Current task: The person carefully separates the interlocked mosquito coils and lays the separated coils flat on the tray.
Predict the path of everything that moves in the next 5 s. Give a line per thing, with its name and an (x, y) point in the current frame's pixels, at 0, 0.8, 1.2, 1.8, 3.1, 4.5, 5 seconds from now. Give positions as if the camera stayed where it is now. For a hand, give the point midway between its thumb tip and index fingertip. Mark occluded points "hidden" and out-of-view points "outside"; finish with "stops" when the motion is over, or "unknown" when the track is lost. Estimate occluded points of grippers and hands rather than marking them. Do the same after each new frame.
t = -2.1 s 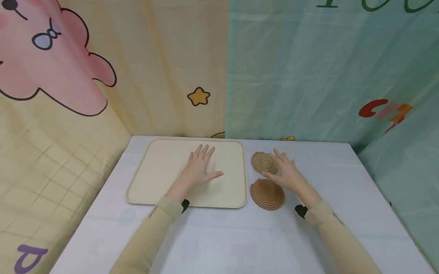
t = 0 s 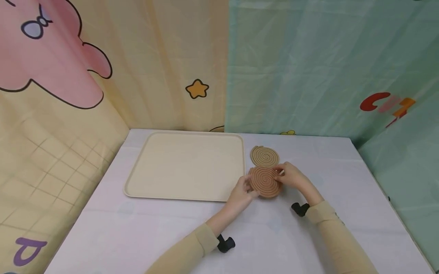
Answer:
reddish-brown mosquito coil: (264, 182) (227, 165) (223, 165) (222, 162) (228, 171) (226, 173) (231, 180)
reddish-brown mosquito coil: (264, 182) (227, 165) (223, 165) (222, 162) (228, 171) (228, 173) (232, 180)
left hand: (254, 184) (220, 153) (214, 151) (213, 156) (227, 167) (227, 173) (231, 178)
right hand: (273, 175) (243, 173) (238, 175) (236, 176) (243, 167) (240, 171) (238, 170)

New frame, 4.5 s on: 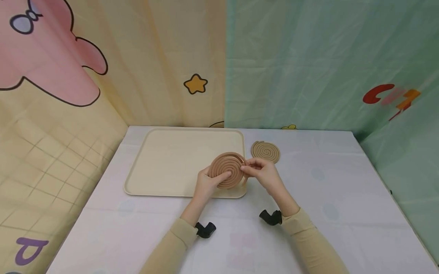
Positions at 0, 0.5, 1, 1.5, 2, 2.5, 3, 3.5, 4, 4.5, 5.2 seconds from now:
reddish-brown mosquito coil: (227, 170) (232, 178) (228, 171) (228, 174) (230, 181) (223, 170) (228, 178) (227, 178) (228, 179) (226, 177) (223, 175)
reddish-brown mosquito coil: (228, 170) (233, 178) (230, 171) (230, 174) (231, 181) (225, 170) (229, 178) (229, 178) (230, 179) (228, 177) (225, 175)
left hand: (227, 170) (232, 175) (226, 169) (227, 172) (229, 174) (221, 167) (227, 173) (224, 170) (227, 174) (223, 169) (210, 163)

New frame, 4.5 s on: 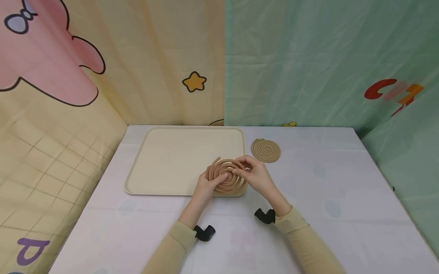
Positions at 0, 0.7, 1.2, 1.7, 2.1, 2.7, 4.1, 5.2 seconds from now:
reddish-brown mosquito coil: (226, 176) (223, 174) (224, 181) (221, 175) (222, 172) (223, 171) (223, 172) (216, 172)
reddish-brown mosquito coil: (228, 176) (225, 174) (226, 180) (223, 174) (225, 170) (226, 170) (228, 172) (233, 167)
left hand: (223, 168) (209, 161) (213, 170) (212, 165) (216, 168) (220, 172) (219, 171) (216, 167)

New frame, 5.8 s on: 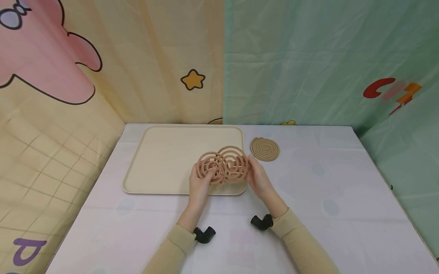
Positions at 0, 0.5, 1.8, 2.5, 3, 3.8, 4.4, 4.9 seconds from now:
reddish-brown mosquito coil: (211, 167) (218, 175) (219, 186) (219, 181) (218, 179) (217, 185) (218, 192) (215, 186)
reddish-brown mosquito coil: (233, 164) (235, 173) (238, 181) (241, 177) (244, 173) (244, 185) (245, 186) (244, 178)
left hand: (212, 164) (216, 169) (218, 174) (216, 169) (211, 166) (211, 172) (215, 177) (206, 172)
right hand: (239, 158) (236, 166) (234, 169) (238, 162) (247, 158) (239, 168) (239, 166) (246, 160)

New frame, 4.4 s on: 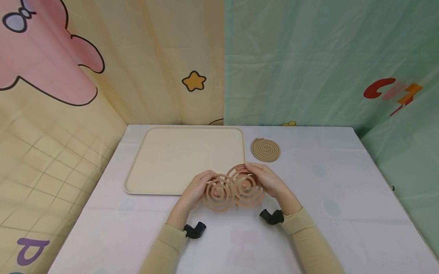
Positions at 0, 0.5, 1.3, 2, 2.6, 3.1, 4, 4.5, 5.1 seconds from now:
reddish-brown mosquito coil: (219, 193) (216, 186) (213, 178) (208, 171) (206, 172) (198, 174) (193, 177) stops
reddish-brown mosquito coil: (246, 186) (245, 178) (246, 172) (243, 164) (249, 164) (246, 165) (242, 166) (233, 167) (224, 173)
left hand: (216, 177) (207, 173) (200, 170) (193, 168) (190, 171) (184, 173) (177, 175) (207, 174) (208, 174)
right hand: (240, 166) (246, 160) (256, 160) (256, 160) (261, 157) (258, 157) (252, 157) (244, 157) (235, 167)

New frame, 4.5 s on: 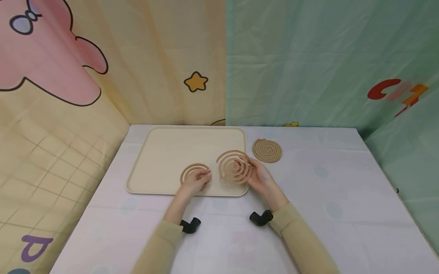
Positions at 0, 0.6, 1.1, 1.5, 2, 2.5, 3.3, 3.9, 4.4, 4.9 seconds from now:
reddish-brown mosquito coil: (234, 167) (225, 174) (227, 178) stops
tan interlocked mosquito coil pair: (267, 151) (267, 151) (267, 151) (267, 151) (267, 151) (267, 151) (265, 153) (255, 146) (236, 154) (225, 160)
left hand: (208, 175) (209, 174) (209, 175) (214, 175) (213, 169) (241, 155) (253, 153) (241, 146) (222, 147) (213, 148)
right hand: (246, 158) (236, 167) (241, 172) (241, 174) (250, 164) (276, 143) (271, 146) (271, 143) (253, 153) (239, 165)

